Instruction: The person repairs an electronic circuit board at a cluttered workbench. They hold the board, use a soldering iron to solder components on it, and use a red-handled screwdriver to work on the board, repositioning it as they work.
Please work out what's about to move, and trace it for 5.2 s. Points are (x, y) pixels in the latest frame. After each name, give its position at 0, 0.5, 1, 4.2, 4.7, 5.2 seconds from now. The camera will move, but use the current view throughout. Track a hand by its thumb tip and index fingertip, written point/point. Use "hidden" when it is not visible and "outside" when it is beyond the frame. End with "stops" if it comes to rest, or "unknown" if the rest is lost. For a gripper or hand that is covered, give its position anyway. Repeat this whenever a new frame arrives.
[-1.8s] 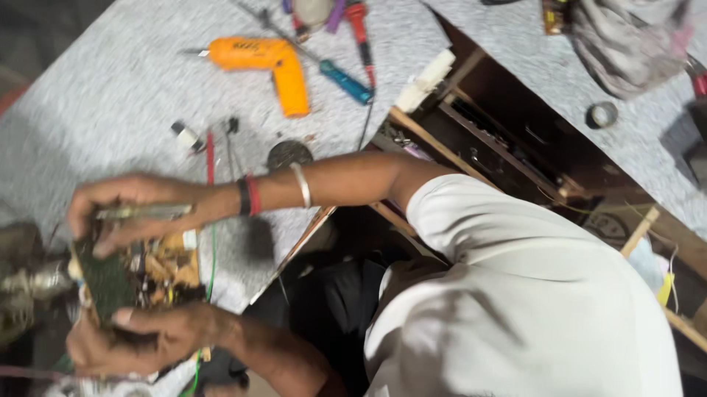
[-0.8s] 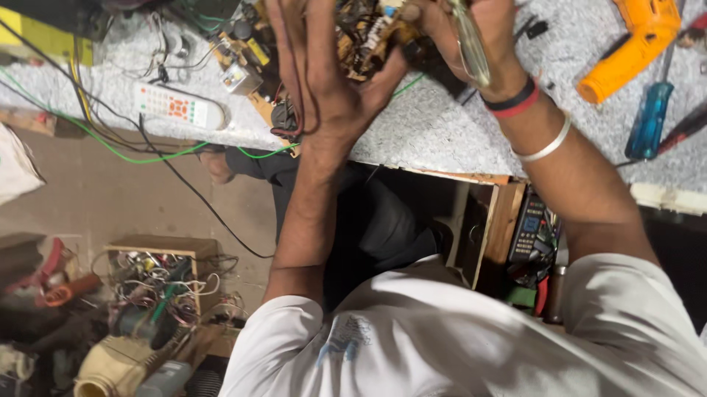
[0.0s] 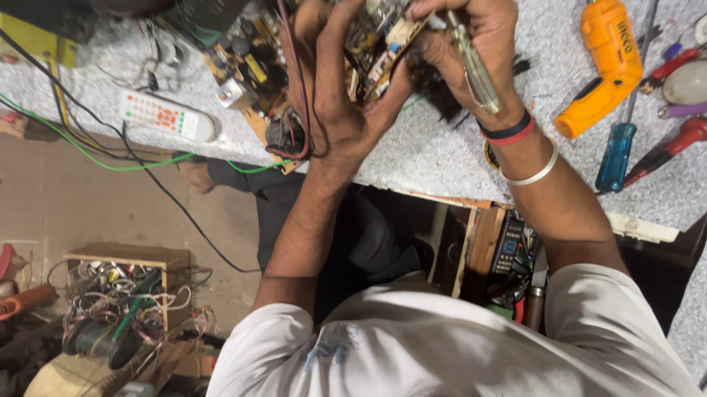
clear-handled tester screwdriver: (473, 68) (467, 72) (456, 70) hidden hidden hidden
red soldering iron: (676, 143) (676, 143) (676, 143) hidden hidden (591, 184)
left hand: (403, 62)/(354, 0) (416, 67)/(370, 4) (408, 44)/outside (396, 190)/(389, 169) (396, 187)/(391, 168) (379, 195)/(372, 174)
right hand: (415, 44)/(419, 15) (421, 49)/(426, 20) (413, 41)/outside unknown

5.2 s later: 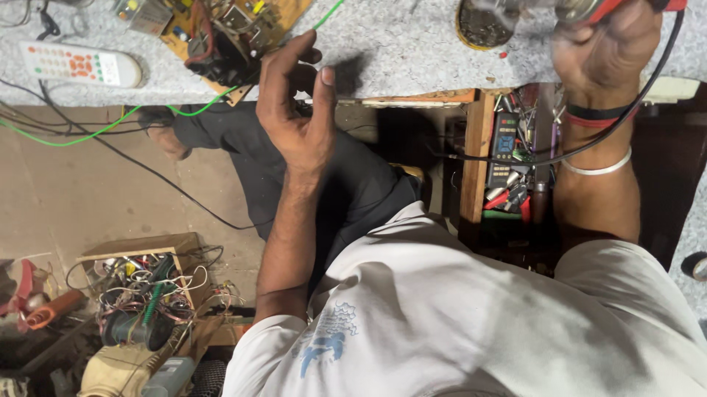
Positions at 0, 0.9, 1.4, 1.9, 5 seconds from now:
red soldering iron: (602, 10) outside outside outside hidden

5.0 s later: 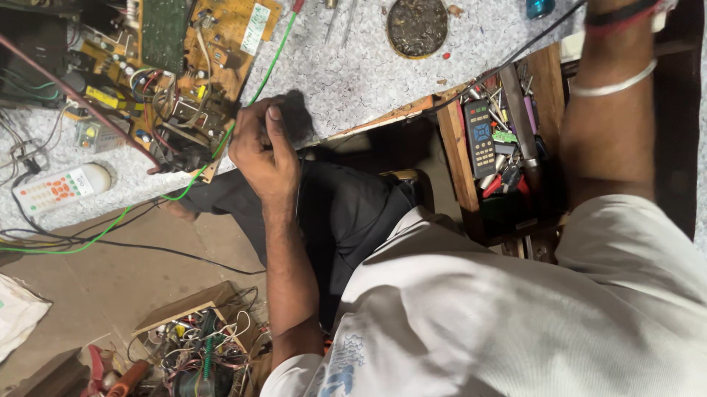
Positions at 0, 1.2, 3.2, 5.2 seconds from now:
left hand: (271, 107)/(278, 103) (262, 94)/(262, 87) (422, 59)/(385, 42) (443, 50)/(399, 22)

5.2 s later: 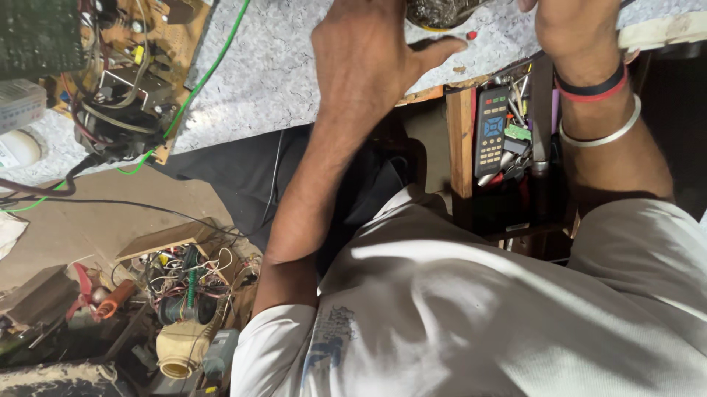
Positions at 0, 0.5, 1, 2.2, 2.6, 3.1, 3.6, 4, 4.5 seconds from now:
red-handled screwdriver: hidden hidden (544, 8) (492, 16) (487, 20) (503, 5) (457, 54) hidden hidden
round flux tin: (440, 9) (428, 2) outside outside outside outside outside stops
small solder wire spool: hidden hidden hidden hidden hidden hidden (312, 129) (213, 175) (206, 143)
left hand: (458, 47)/outside (444, 20)/outside (448, 20)/outside (435, 20)/outside (432, 22)/outside (435, 27)/outside (335, 102)/(298, 103) (223, 140)/(202, 167) (219, 107)/(194, 126)

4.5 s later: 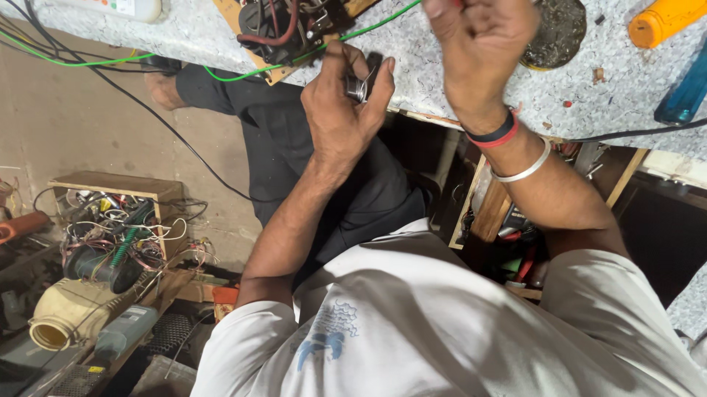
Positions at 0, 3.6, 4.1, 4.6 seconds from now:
left hand: (391, 63)/(360, 67) outside outside outside

